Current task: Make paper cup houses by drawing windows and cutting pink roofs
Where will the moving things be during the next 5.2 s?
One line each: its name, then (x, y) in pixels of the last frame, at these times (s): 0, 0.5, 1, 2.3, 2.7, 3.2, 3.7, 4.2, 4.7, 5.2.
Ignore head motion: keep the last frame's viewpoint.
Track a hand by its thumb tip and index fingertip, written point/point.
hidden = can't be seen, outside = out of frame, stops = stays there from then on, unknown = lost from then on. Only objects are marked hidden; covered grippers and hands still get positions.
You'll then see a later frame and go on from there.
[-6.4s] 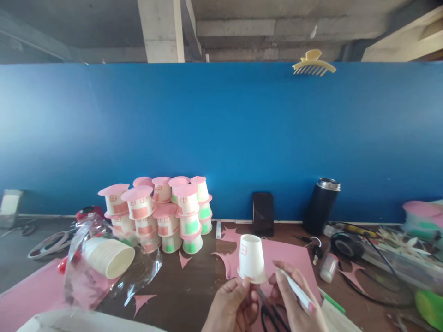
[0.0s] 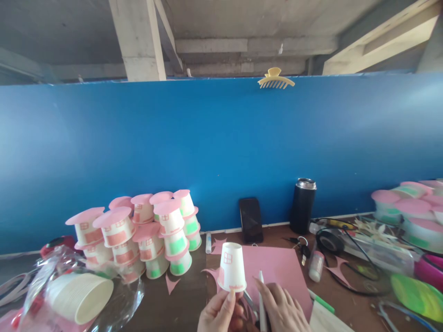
white paper cup with drawn window: hidden hidden (234, 268) (225, 267) stops
white marker with pink end: (262, 302) (262, 304) (262, 306) (274, 305) (282, 298) (278, 310) (275, 316) (271, 322) (270, 323) (270, 316)
small dark pink paper piece: hidden hidden hidden hidden hidden (233, 310) (238, 316) (239, 318) (239, 319) hidden

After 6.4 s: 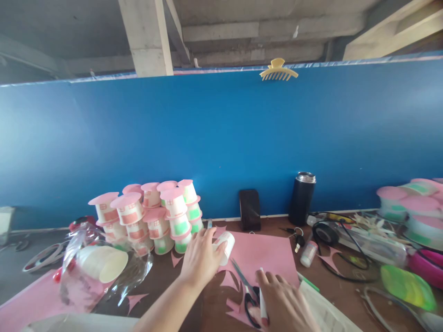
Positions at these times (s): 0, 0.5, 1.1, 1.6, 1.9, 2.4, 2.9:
white paper cup with drawn window: (224, 246) (222, 245) (205, 255) (206, 263) (204, 262) (200, 257) (186, 253)
white marker with pink end: (263, 302) (261, 294) (314, 253) (298, 257) (295, 261) (314, 259) (319, 263)
black-handled scissors: (248, 290) (250, 287) (302, 244) (295, 236) (295, 236) hidden hidden
pink paper sheet with round cutouts: (263, 261) (263, 261) (263, 261) (263, 261) (254, 271) (229, 241) (218, 260)
left hand: (222, 243)/(217, 231) (228, 250)/(219, 236) (209, 257)/(201, 247) (210, 268)/(201, 251) (207, 268)/(197, 251) (202, 262)/(189, 248) (189, 259)/(175, 246)
right hand: (273, 308)/(258, 275) (269, 301)/(257, 269) (309, 252)/(312, 247) (301, 259)/(297, 250) (296, 262)/(292, 253) (289, 241)/(296, 238) (291, 241)/(295, 239)

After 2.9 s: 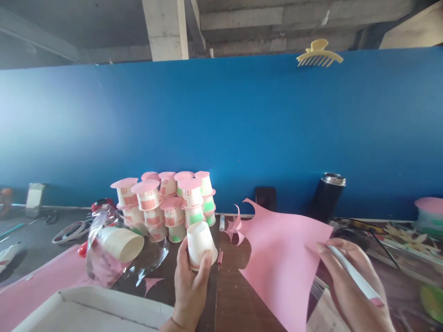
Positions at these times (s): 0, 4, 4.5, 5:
white paper cup with drawn window: (201, 244) (231, 280) (212, 250) (202, 241)
white marker with pink end: (354, 274) hidden (298, 312) (262, 316)
pink paper sheet with round cutouts: (284, 263) hidden (261, 295) (241, 300)
left hand: (207, 251)/(191, 236) (232, 282)/(239, 262) (217, 250)/(213, 237) (205, 243)/(200, 227)

